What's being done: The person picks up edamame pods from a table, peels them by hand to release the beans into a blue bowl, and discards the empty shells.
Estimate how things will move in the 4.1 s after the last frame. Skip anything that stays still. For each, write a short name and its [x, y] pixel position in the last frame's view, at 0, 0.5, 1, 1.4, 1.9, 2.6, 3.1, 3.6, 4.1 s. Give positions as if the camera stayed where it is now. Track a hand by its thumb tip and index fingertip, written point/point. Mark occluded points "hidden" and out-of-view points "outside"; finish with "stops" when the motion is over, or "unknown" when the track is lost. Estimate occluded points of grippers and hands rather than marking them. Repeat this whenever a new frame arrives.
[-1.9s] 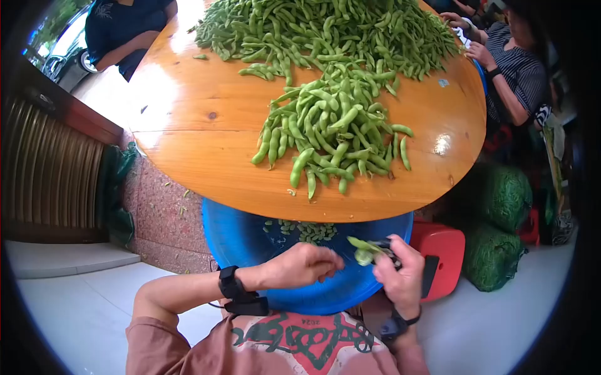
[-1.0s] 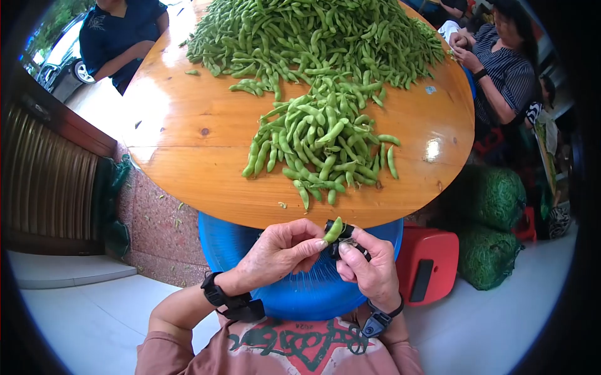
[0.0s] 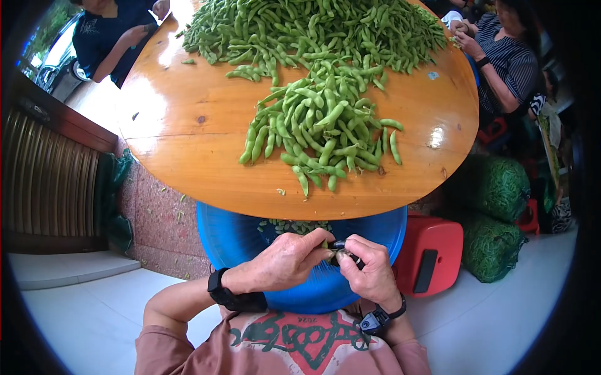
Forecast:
green edamame pod: [326, 246] [332, 243] [333, 257] [324, 266] [325, 251] [334, 250] [345, 247] [342, 250] hidden
left hand: [330, 254]/[327, 243] [327, 250]/[328, 247] [333, 267]/[327, 260] [329, 256]/[329, 278] [327, 251]/[327, 263] [328, 254]/[337, 262] [336, 251]/[336, 262] [325, 255]/[332, 258] [291, 181]/[305, 171]
right hand: [341, 257]/[343, 254] [352, 246]/[355, 243] [330, 251]/[335, 247] [334, 255]/[333, 251] [332, 249]/[330, 240] [345, 241]/[350, 239] [343, 248]/[349, 243] [347, 252]/[356, 250] [418, 235]/[422, 228]

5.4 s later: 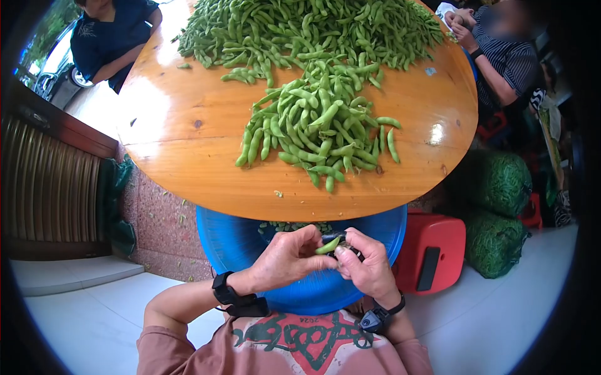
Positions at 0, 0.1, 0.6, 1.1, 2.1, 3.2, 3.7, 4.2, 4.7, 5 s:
green edamame pod: [328, 171] [328, 171] [328, 171] [332, 197] [338, 246] [328, 244] [326, 235] [335, 235] [333, 241] [331, 241]
left hand: [332, 250]/[326, 253] [328, 250]/[314, 252] [321, 246]/[322, 252] [313, 180]/[324, 167] [327, 253]/[323, 256] [322, 239]/[331, 236] [321, 236]/[334, 229] [330, 233]/[335, 242] [325, 239]/[331, 250] [327, 244]/[335, 245]
right hand: [338, 250]/[332, 250] [339, 250]/[336, 251] [330, 250]/[330, 247] [431, 245]/[431, 230] [340, 256]/[335, 258] [336, 251]/[336, 248] [328, 247]/[330, 244] [342, 244]/[344, 243] [338, 250]/[342, 254] [339, 248]/[341, 245]

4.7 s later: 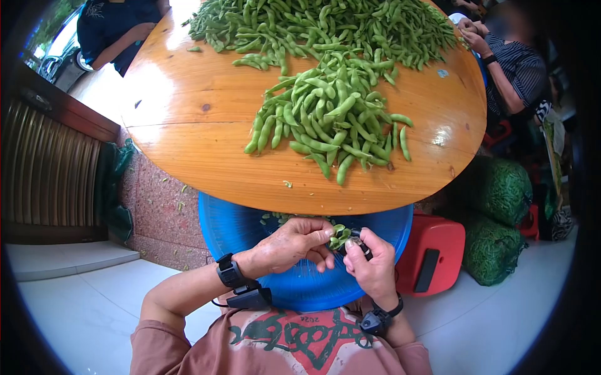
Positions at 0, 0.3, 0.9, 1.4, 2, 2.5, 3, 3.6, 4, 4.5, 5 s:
green edamame pod: [344, 169] [344, 169] [344, 169] [344, 187] [343, 211] [347, 253] [338, 250] [345, 236] [349, 227] [347, 236] [347, 238]
left hand: [333, 234]/[338, 245] [334, 239]/[342, 240] [345, 222]/[341, 210] [320, 186]/[324, 174] [331, 225]/[326, 221] [332, 259]/[336, 253] [335, 253]/[338, 237] [336, 232]/[350, 227] [347, 229]/[355, 231] [344, 237]/[346, 250] [344, 239]/[348, 249]
right hand: [345, 246]/[348, 250] [347, 243]/[349, 241] [438, 254]/[437, 245] [368, 234]/[370, 236] [352, 225]/[341, 225] [356, 252]/[341, 251] [350, 257]/[349, 252] [333, 247]/[336, 238] [356, 238]/[359, 238] [353, 244]/[357, 247] [354, 243]/[358, 248]

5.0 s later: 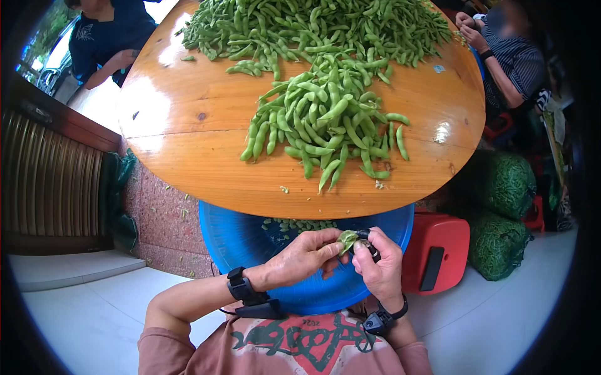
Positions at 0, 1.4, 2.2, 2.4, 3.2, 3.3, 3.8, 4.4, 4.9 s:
green edamame pod: [338, 172] [338, 172] hidden hidden [349, 244] [349, 260] [335, 251] [331, 233] [329, 237]
left hand: [343, 242]/[347, 252] [342, 243]/[339, 256] [338, 189]/[337, 169] [332, 181]/[333, 163] [335, 258]/[330, 247] [337, 270]/[340, 251] [341, 259]/[333, 245] [326, 229]/[340, 236] [341, 244]/[340, 241]
right hand: [353, 246]/[358, 251] [349, 246]/[351, 235] [429, 250]/[434, 247] [435, 241]/[438, 236] [360, 242]/[350, 239] [358, 257]/[347, 255] [347, 262]/[348, 258] [342, 243]/[341, 239] [345, 247]/[348, 247]

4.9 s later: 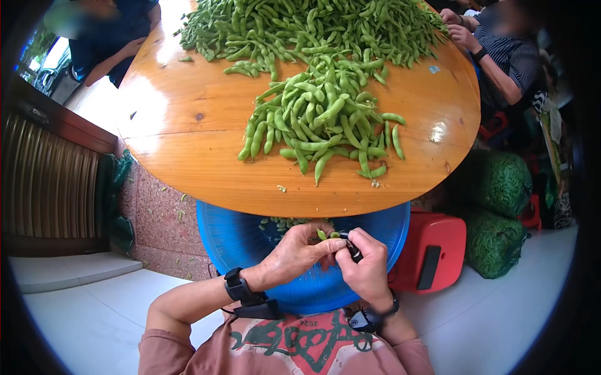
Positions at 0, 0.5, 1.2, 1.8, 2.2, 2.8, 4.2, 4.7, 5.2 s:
green edamame pod: [327, 235] [330, 235] [327, 246] [333, 250] [339, 258] hidden hidden hidden hidden
green edamame pod: [321, 165] [321, 165] [321, 165] [321, 165] [321, 165] hidden [343, 247] [335, 248] [330, 232]
left hand: [338, 242]/[337, 239] [332, 236]/[333, 243] [329, 250]/[330, 235] [319, 253]/[323, 246] [307, 257]/[319, 252] [324, 181]/[322, 161] [332, 246]/[329, 231] [338, 252]/[338, 239] [328, 235]/[340, 229]
right hand: [342, 245]/[345, 245] [339, 239]/[347, 236] [345, 248]/[346, 236] [342, 250]/[342, 241] [357, 259]/[359, 249] [435, 241]/[437, 231] [352, 249]/[340, 241] [344, 258]/[344, 255] [337, 242]/[338, 237]

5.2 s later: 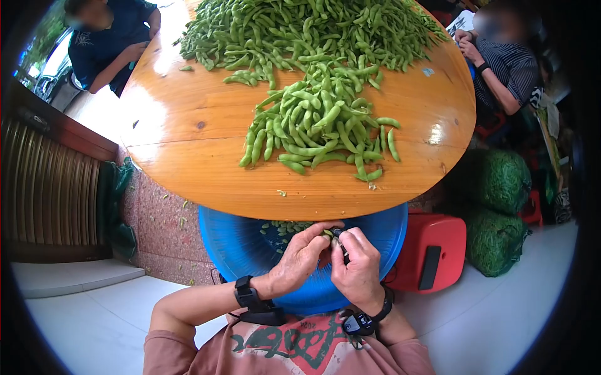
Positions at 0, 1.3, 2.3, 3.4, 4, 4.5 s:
green edamame pod: [294, 167] [299, 172] [349, 225] [325, 246] hidden hidden
green edamame pod: [360, 166] [360, 166] [360, 166] [360, 166] [353, 193] [347, 217]
left hand: [328, 237]/[339, 231] [287, 178]/[294, 165] [342, 225]/[342, 226] [330, 244]/[335, 245] [351, 171]/[366, 160] [341, 226]/[339, 222]
right hand: [336, 243]/[337, 239] [409, 232]/[411, 233] [365, 233]/[357, 232] [344, 250]/[343, 244] [443, 229]/[442, 228] [354, 228]/[349, 229]

